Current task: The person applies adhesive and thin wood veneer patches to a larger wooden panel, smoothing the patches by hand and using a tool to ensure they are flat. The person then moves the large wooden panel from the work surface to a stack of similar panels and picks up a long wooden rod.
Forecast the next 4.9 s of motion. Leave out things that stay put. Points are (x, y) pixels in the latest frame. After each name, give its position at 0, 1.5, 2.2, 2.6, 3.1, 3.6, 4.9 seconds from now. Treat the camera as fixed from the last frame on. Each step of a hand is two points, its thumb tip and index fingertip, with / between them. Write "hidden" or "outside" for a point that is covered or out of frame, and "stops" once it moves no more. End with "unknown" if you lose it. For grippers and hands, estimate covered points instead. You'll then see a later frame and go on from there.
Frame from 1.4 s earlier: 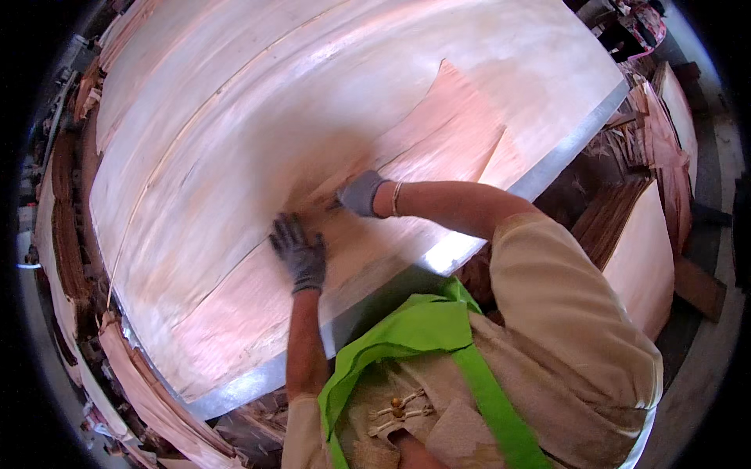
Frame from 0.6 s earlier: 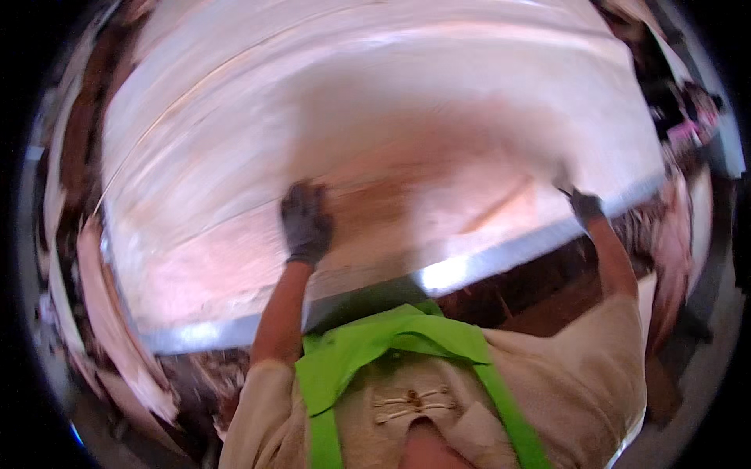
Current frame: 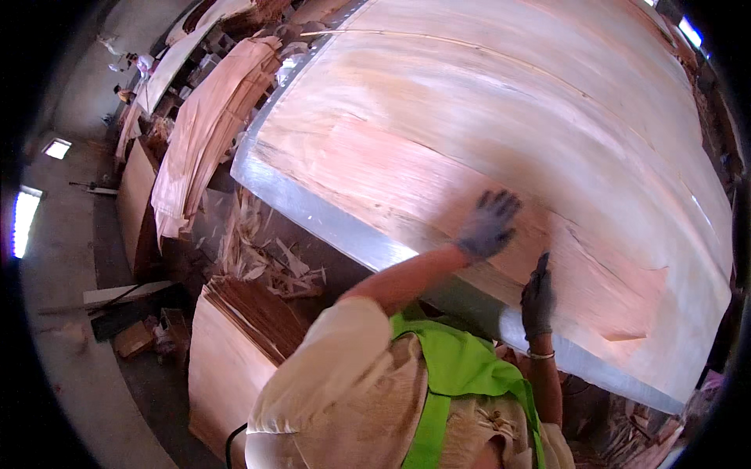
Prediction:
small dark knife: (543, 263) (357, 175) (428, 218) (481, 250) (509, 266) (573, 304) (652, 321)
left hand: (511, 231)/(516, 202) (347, 147)/(346, 127) (353, 179)/(363, 159) (371, 179)/(376, 156) (449, 225)/(462, 203) (498, 255)/(514, 227) (545, 275)/(557, 251)
right hand: (534, 277)/(544, 251) (360, 187)/(366, 189) (433, 224)/(425, 216) (475, 254)/(482, 247) (516, 268)/(513, 259) (573, 309)/(575, 303) (656, 329)/(657, 326)

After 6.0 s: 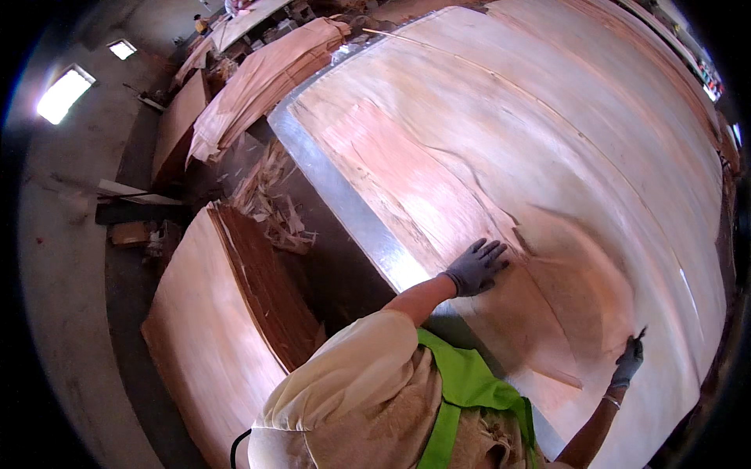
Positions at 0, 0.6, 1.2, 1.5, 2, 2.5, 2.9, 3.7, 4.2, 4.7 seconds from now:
small dark knife: (641, 334) (539, 265) (540, 395) (542, 369) (540, 342) (495, 290) (448, 199) (446, 206) (441, 206) (449, 207)
long tapered pink veneer piece: (587, 264) (537, 214) (375, 48) (393, 93) (393, 93) (393, 93) (393, 93) (393, 93) (405, 97) outside
small curled veneer offcut: hidden hidden (559, 381) (555, 382) (521, 329) (245, 185) hidden hidden hidden hidden
left hand: (493, 282)/(508, 262) (517, 216)/(525, 181) (382, 54)/(379, 54) (458, 180)/(467, 164) (497, 306)/(521, 285) (219, 242)/(209, 234) (335, 153)/(341, 141) (322, 123)/(326, 111) (417, 101)/(396, 85) (303, 9)/(297, 9)
right hand: (630, 340)/(628, 341) (506, 258)/(507, 261) (535, 386)/(542, 392) (535, 381)/(545, 377) (534, 343)/(545, 335) (491, 293)/(493, 287) (454, 207)/(457, 200) (450, 210)/(455, 206) (447, 210)/(452, 205) (454, 214)/(461, 206)

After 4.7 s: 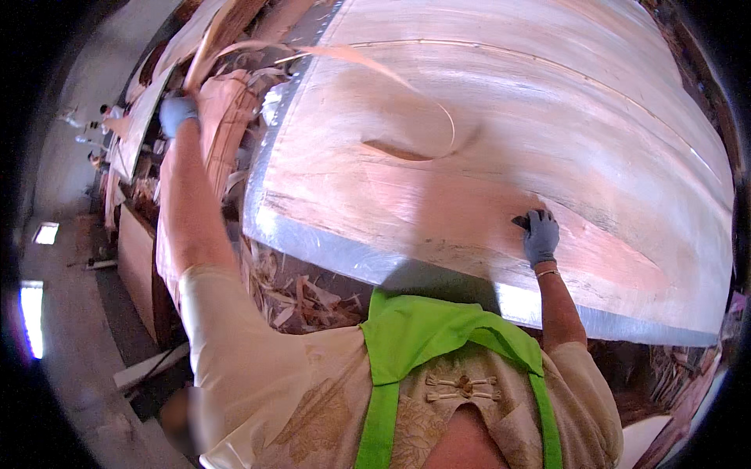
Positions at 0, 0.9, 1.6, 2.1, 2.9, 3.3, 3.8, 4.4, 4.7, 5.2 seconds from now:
small dark knife: (520, 220) (373, 192) (202, 260) (211, 276) (193, 228) (182, 214) (179, 249) (187, 261) (185, 249) (199, 226)
long tapered pink veneer piece: (209, 53) (113, 263) (167, 252) (178, 231) (201, 264) (197, 261) (206, 293) (214, 305) (208, 304) (227, 279)
left hand: (190, 89)/(181, 94) (132, 278)/(120, 280) (186, 281)/(171, 281) (174, 262)/(176, 244) (187, 267)/(197, 270) (190, 276)/(201, 277) (178, 288)/(166, 260) (191, 280)/(187, 269) (182, 287)/(178, 284) (208, 292)/(193, 274)
right hand: (530, 224)/(532, 214) (373, 202)/(366, 194) (197, 272)/(204, 272) (214, 269)/(199, 259) (189, 239)/(195, 238) (174, 223)/(170, 200) (182, 267)/(190, 253) (190, 274)/(196, 264) (186, 264)/(195, 259) (197, 240)/(206, 230)

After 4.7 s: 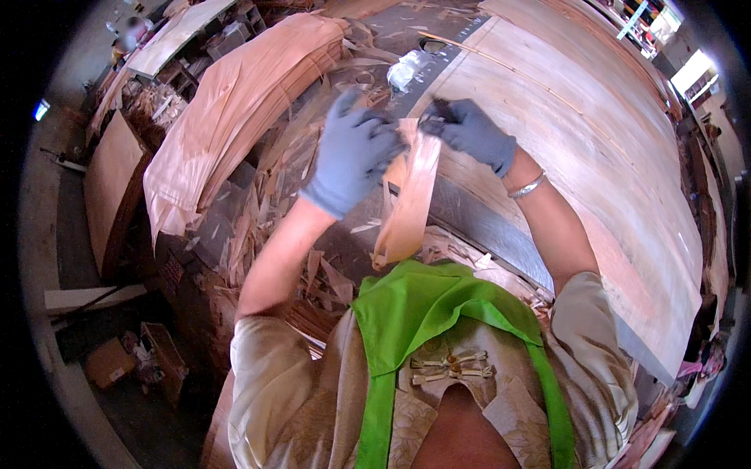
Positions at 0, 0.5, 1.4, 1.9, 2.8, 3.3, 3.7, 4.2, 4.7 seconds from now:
small dark knife: (440, 110) (470, 104) hidden hidden (533, 197) (531, 189) (525, 214) (529, 185) (520, 186)
long tapered pink veneer piece: (410, 191) (442, 174) (378, 30) (473, 106) (459, 105) (449, 162) (446, 168) (447, 155) (447, 163)
left hand: (388, 147)/(392, 140) (306, 197)/(296, 164) outside (450, 71)/(448, 63) (426, 64)/(427, 62) (396, 141)/(393, 135) (396, 145)/(387, 131) (395, 142)/(384, 128) (420, 158)/(417, 143)
right hand: (423, 125)/(427, 129) (458, 113)/(459, 112) (456, 225)/(446, 224) (634, 369)/(637, 360) (518, 203)/(513, 197) (523, 190)/(524, 193) (519, 211)/(521, 214) (523, 184)/(525, 183) (515, 185)/(520, 187)

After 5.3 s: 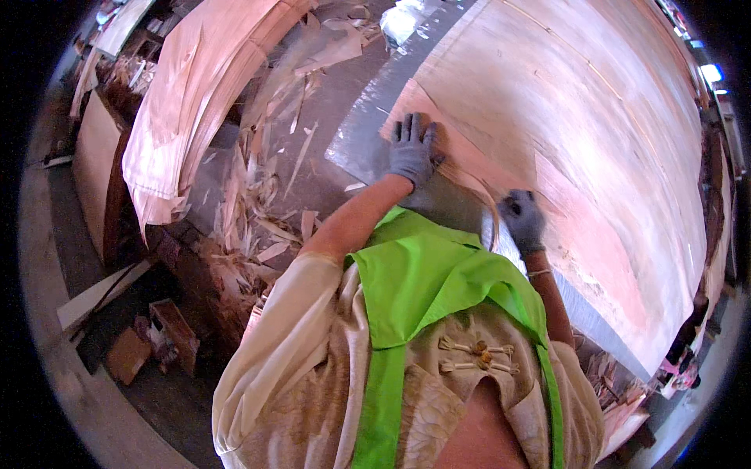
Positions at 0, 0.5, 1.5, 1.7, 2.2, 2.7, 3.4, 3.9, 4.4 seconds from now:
small dark knife: (512, 204) (484, 206) (418, 97) (417, 98) (440, 142) (465, 219) (510, 217) (570, 220) (629, 225)
long tapered pink veneer piece: (452, 150) (453, 154) (437, 152) (437, 152) (437, 152) (437, 152) (465, 155) hidden hidden
left hand: (440, 153)/(431, 122) (438, 154)/(432, 125) (408, 128)/(414, 114) (409, 129)/(413, 110) (409, 129)/(412, 114) (410, 129)/(413, 112) (407, 127)/(409, 109) (415, 127)/(416, 111) (397, 96)/(393, 72)
right hand: (502, 204)/(512, 197) (484, 208)/(486, 202) (428, 112)/(432, 113) (428, 109)/(432, 109) (449, 157)/(453, 156) (471, 238)/(474, 226) (508, 219)/(513, 226) (467, 367)/(469, 365) (617, 217)/(608, 213)

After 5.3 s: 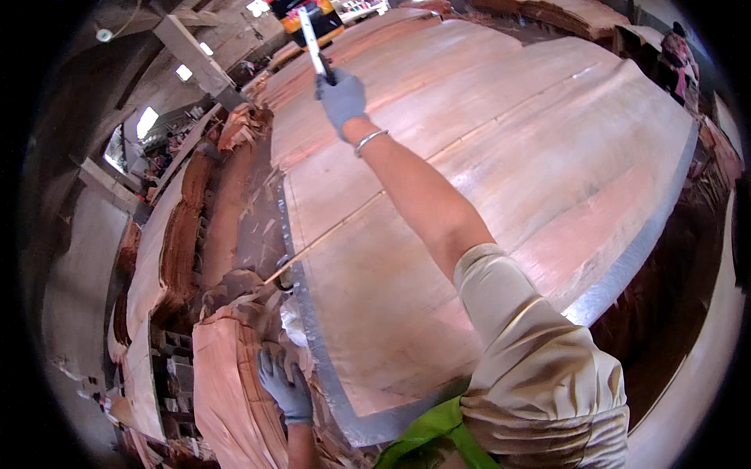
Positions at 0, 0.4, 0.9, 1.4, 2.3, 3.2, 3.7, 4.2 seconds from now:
small dark knife: (327, 72) (341, 172) (426, 264) (449, 258) (435, 385) (375, 378) (375, 379) (356, 431)
strip of white perforated tape: (311, 41) (286, 118) (344, 249) (372, 293) (411, 394) (364, 414) (364, 415) (340, 421)
left hand: (292, 364)/(280, 351) (290, 171)/(293, 166) (272, 136)/(286, 104) (368, 251)/(379, 237) (396, 396)/(401, 387) (354, 391)/(351, 377) (358, 389)/(364, 378) (356, 391)/(363, 378)
right hand: (317, 78)/(321, 82) (313, 193)/(313, 204) (403, 287)/(389, 292) (418, 252)/(418, 225) (422, 394)/(422, 395) (364, 388)/(366, 387) (367, 392)/(376, 398) (350, 434)/(351, 431)

